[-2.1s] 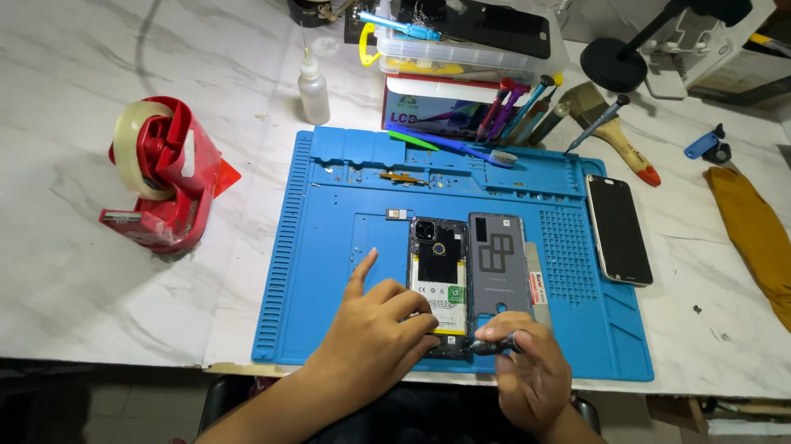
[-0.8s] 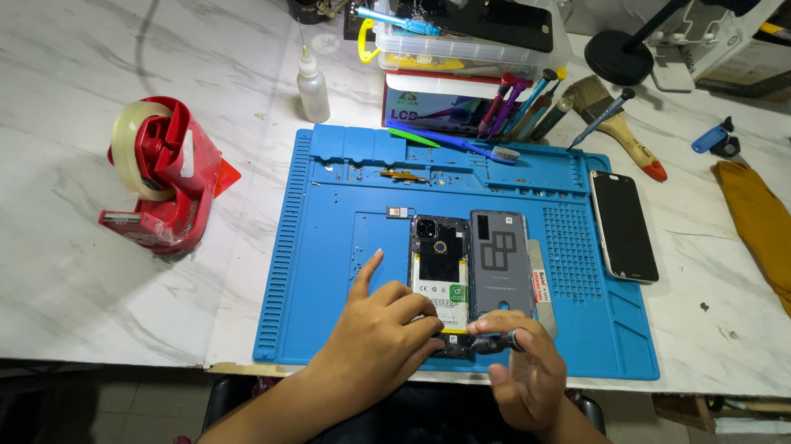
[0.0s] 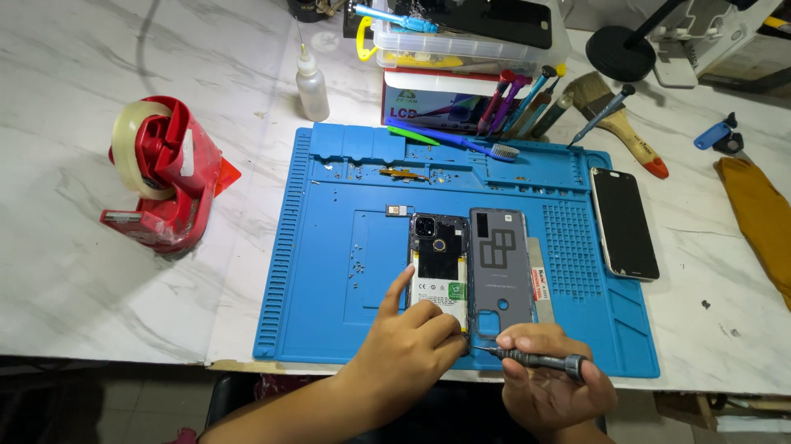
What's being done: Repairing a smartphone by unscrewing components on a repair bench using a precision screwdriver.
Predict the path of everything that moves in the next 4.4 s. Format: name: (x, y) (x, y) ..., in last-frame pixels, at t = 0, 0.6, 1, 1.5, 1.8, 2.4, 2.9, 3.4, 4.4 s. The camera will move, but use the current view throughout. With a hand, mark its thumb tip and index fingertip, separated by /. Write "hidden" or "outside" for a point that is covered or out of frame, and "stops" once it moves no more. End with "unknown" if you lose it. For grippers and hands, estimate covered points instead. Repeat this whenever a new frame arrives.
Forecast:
dark grey precision screwdriver: (529, 359) (556, 353) (568, 355) (565, 354) (567, 353) (566, 353) (490, 344) (482, 347) (463, 345)
left hand: (452, 328)/(454, 343) (476, 341)/(460, 356) (468, 335)/(463, 338) (464, 331)/(463, 333) (472, 334)/(463, 335) (473, 334)/(466, 333) (363, 292)/(368, 296) (344, 279)/(349, 284) (426, 316)/(432, 319)
right hand: (512, 358)/(587, 363) (536, 352)/(624, 360) (545, 349)/(638, 365) (542, 348)/(635, 362) (545, 347)/(637, 363) (545, 350)/(637, 361) (474, 361)/(524, 334) (463, 363)/(513, 338) (462, 362)/(478, 328)

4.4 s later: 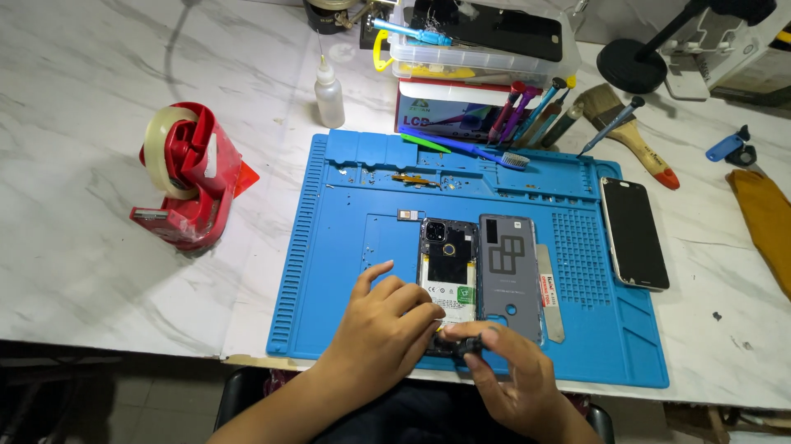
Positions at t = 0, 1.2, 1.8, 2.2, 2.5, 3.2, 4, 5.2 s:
dark grey precision screwdriver: (467, 345) (472, 352) (475, 355) (481, 347) (480, 347) (483, 338) (476, 346) (480, 349)
left hand: (432, 317)/(437, 320) (448, 328)/(446, 331) (447, 329)/(445, 332) (449, 328)/(448, 328) (448, 329)/(448, 329) (448, 330)/(448, 329) (452, 333)/(450, 331) (447, 326)/(447, 328)
right hand: (466, 362)/(482, 329) (466, 360)/(492, 347) (465, 368)/(492, 356) (491, 358)/(504, 338) (487, 357)/(503, 335) (480, 351)/(507, 322) (456, 358)/(502, 339) (499, 359)/(508, 336)

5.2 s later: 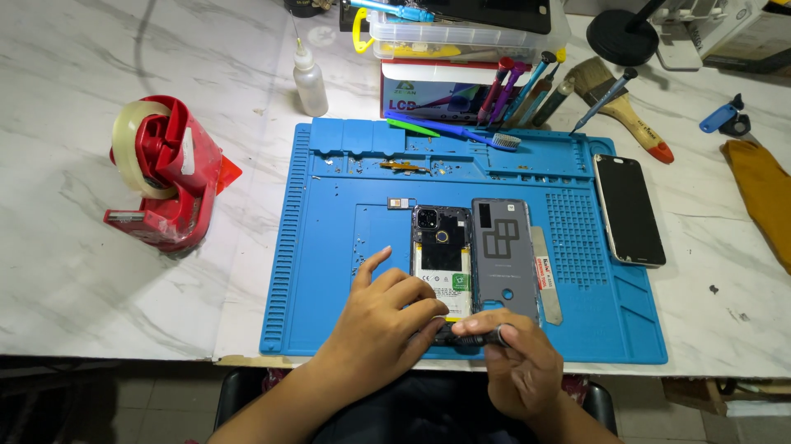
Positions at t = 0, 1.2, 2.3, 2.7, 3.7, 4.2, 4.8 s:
dark grey precision screwdriver: (476, 339) (478, 321) (471, 335) (469, 342) (454, 364) (462, 354) (464, 354)
left hand: (442, 316)/(441, 318) (442, 318)/(441, 319) (365, 285)/(381, 289) (350, 288)/(369, 290) (409, 303)/(410, 305) (442, 331)/(438, 331) (442, 335)/(435, 339)
right hand: (495, 347)/(504, 325) (481, 335)/(504, 304) (455, 350)/(501, 333) (445, 354)/(500, 344) (438, 364)/(469, 383) (476, 363)/(487, 357) (476, 360)/(487, 354)

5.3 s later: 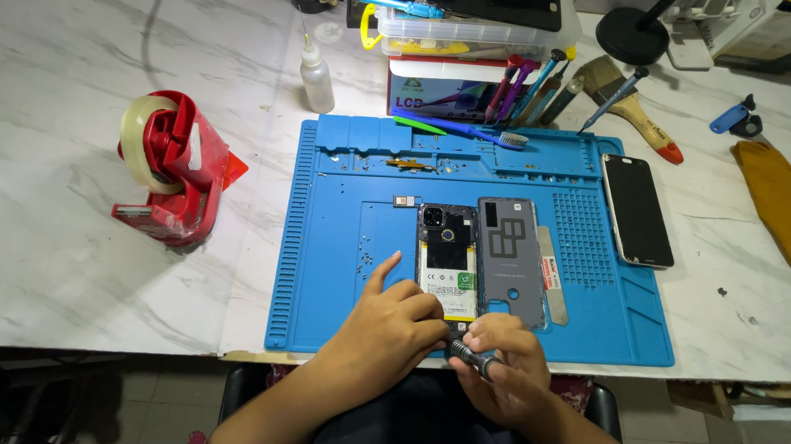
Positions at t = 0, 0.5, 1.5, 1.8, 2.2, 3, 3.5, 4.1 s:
dark grey precision screwdriver: (468, 356) (467, 356) (468, 352) (471, 358) (496, 361) (510, 354) stops
left hand: (449, 334)/(439, 336) (446, 334)/(440, 334) (448, 335)/(442, 335) (446, 329)/(439, 335) (445, 326)/(435, 335) (438, 324)/(436, 335) stops
right hand: (459, 361)/(494, 366) (457, 382)/(491, 368) (454, 362)/(492, 357) (462, 362)/(500, 361) (484, 364)/(545, 379) (498, 356)/(564, 367) (497, 356)/(562, 365) (501, 356)/(568, 368)

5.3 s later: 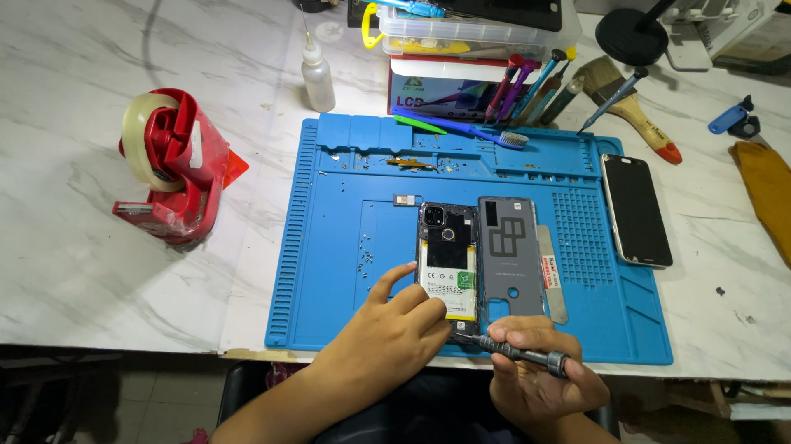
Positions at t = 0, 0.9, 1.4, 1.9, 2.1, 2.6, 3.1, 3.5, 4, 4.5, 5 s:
dark grey precision screwdriver: (515, 353) (511, 352) (513, 352) (467, 329) (465, 335) (461, 340) (458, 342) (441, 337) (428, 339) (430, 341) (425, 356)
left hand: (434, 314)/(435, 332) (438, 321)/(436, 335) (435, 323)/(437, 332) (341, 275)/(352, 285) (336, 276)/(350, 284) (337, 270)/(355, 279) (358, 269)/(360, 276) (368, 272)/(369, 280) (382, 292)/(386, 296) (406, 324)/(402, 330) (415, 336)/(420, 330)
right hand: (501, 353)/(570, 366) (498, 352)/(565, 364) (499, 352)/(564, 364) (458, 347)/(506, 330) (455, 352)/(502, 335) (447, 353)/(496, 347) (450, 355)/(492, 346) (424, 349)/(461, 329) (410, 362)/(437, 341) (434, 351)/(438, 341) (412, 370)/(431, 366)

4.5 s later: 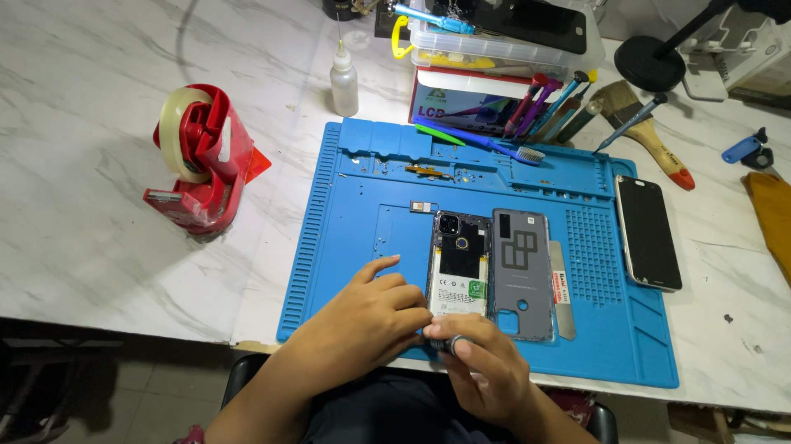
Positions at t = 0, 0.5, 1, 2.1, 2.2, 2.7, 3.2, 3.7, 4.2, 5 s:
dark grey precision screwdriver: (447, 344) (441, 358) (449, 358) (449, 349) (452, 343) (448, 352) (446, 351) (457, 357) (476, 368) (462, 356)
left hand: (422, 327)/(417, 332) (429, 339)/(435, 334) (421, 329)/(418, 338) (423, 334)/(425, 332) (425, 332)/(426, 334) (424, 333)/(420, 340) (423, 332)/(428, 336) (424, 331)/(433, 336) (428, 334)/(430, 339) (433, 333)/(418, 339)
right hand: (449, 355)/(457, 344) (426, 372)/(450, 367) (455, 366)/(460, 361) (437, 356)/(464, 353) (451, 355)/(472, 338) (439, 358)/(462, 358) (428, 369)/(457, 353) (452, 363)/(483, 359) (466, 371)/(512, 378) (450, 364)/(487, 344)

